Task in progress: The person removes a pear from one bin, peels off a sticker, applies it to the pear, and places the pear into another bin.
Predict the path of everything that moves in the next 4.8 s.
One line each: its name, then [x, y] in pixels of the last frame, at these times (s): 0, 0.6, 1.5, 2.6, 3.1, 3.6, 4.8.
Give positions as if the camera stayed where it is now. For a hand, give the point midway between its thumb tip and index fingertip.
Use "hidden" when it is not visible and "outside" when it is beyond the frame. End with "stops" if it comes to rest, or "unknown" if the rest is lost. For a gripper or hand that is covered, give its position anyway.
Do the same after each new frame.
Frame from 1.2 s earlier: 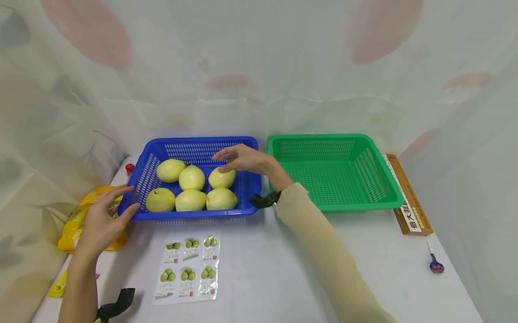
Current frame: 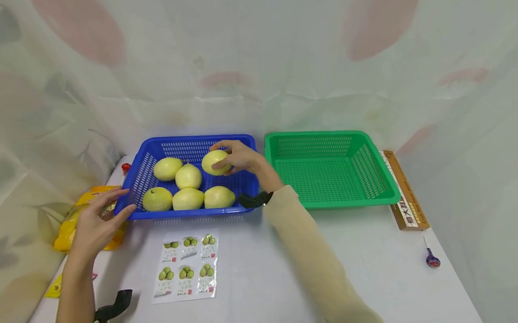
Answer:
pale yellow pear: [216, 162] [269, 248] [279, 245] [325, 252] [325, 252] [325, 252] [277, 253]
white sticker with pear picture: [209, 245] [209, 245] [209, 245] [209, 246] [211, 249] [311, 241] [289, 233]
left hand: [122, 198] [124, 198] [120, 209] [193, 254] [192, 255] [219, 256] [271, 252]
right hand: [204, 160] [259, 248] [270, 239] [199, 236] [204, 243] [303, 239] [290, 236]

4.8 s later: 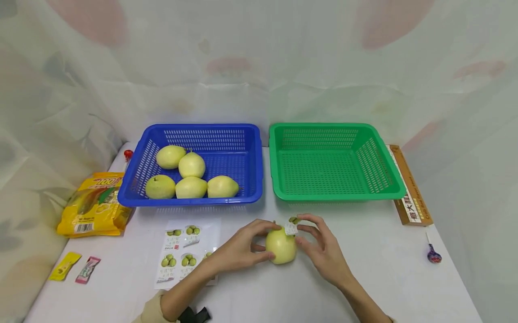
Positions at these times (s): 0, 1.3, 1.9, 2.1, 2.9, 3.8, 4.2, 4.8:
white sticker with pear picture: [291, 226] [285, 244] [284, 247] [283, 247] [282, 248] [280, 251] [280, 249] [290, 254]
right hand: [292, 229] [279, 245] [277, 232] [279, 239] [281, 241] [280, 251] [283, 246] [290, 249]

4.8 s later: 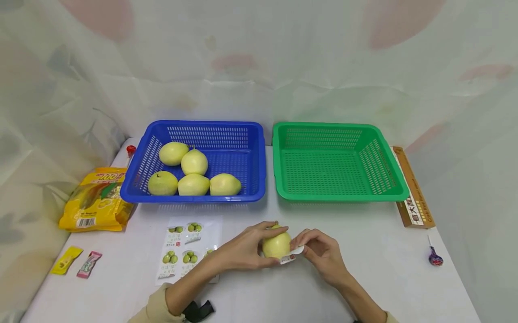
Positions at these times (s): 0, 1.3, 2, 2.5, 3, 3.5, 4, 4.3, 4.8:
pale yellow pear: [276, 244] [278, 246] [278, 245] [273, 243] [272, 244] [271, 241] [285, 229] [309, 152] [296, 158]
white sticker with pear picture: [292, 254] [285, 248] [284, 251] [274, 248] [272, 247] [270, 241] [290, 230] [311, 149] [298, 153]
left hand: [278, 247] [279, 245] [276, 239] [273, 230] [267, 227] [258, 224] [258, 217] [260, 216] [255, 222]
right hand: [292, 249] [280, 248] [275, 231] [276, 247] [271, 244] [260, 245] [276, 229] [297, 153] [285, 153]

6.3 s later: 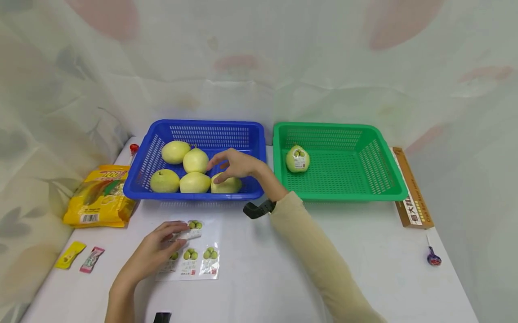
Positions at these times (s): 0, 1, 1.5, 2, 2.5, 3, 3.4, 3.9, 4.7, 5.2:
pale yellow pear: [226, 184] [225, 183] [233, 171] [284, 244] [277, 241] [269, 246] [271, 248] [276, 242] stops
white sticker with pear picture: [194, 229] [194, 229] [194, 229] [194, 229] [194, 229] [194, 229] [194, 229] [194, 229] [193, 228] [263, 241]
left hand: [182, 234] [157, 200] [157, 200] [162, 201] [217, 221] [250, 242] [247, 242] [175, 226] [176, 239] [211, 237]
right hand: [205, 177] [209, 186] [217, 174] [269, 247] [273, 236] [268, 244] [271, 243] [218, 233] [183, 224] [256, 240]

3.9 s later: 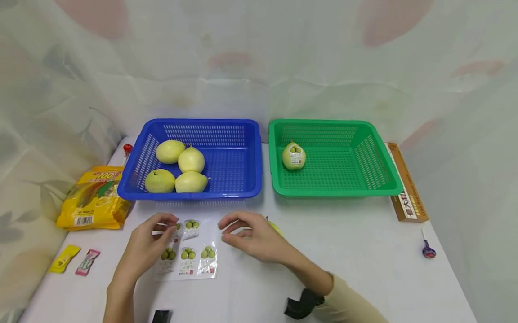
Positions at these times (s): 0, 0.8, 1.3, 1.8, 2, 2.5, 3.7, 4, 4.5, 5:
white sticker with pear picture: [191, 229] [189, 228] [260, 240] [275, 243] [275, 243] [277, 245] [277, 243] [274, 244] [275, 240] [276, 238]
left hand: [171, 226] [172, 239] [208, 237] [262, 242] [261, 241] [267, 240] [271, 237] [268, 234] [270, 239] [262, 228]
right hand: [214, 233] [179, 224] [253, 239] [268, 243] [268, 244] [268, 236] [273, 242] [272, 236] [270, 230] [261, 243]

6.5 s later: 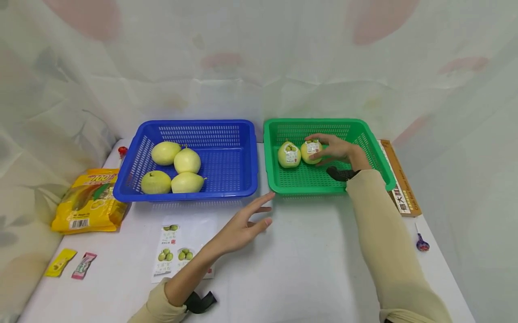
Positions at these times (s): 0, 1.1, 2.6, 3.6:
pale yellow pear: [312, 152] [346, 169] stops
pale yellow pear: [187, 184] [187, 184] [194, 168] [267, 247]
left hand: [268, 208] [167, 205] [167, 204] [248, 244]
right hand: [303, 149] [190, 173] [182, 168] [263, 236]

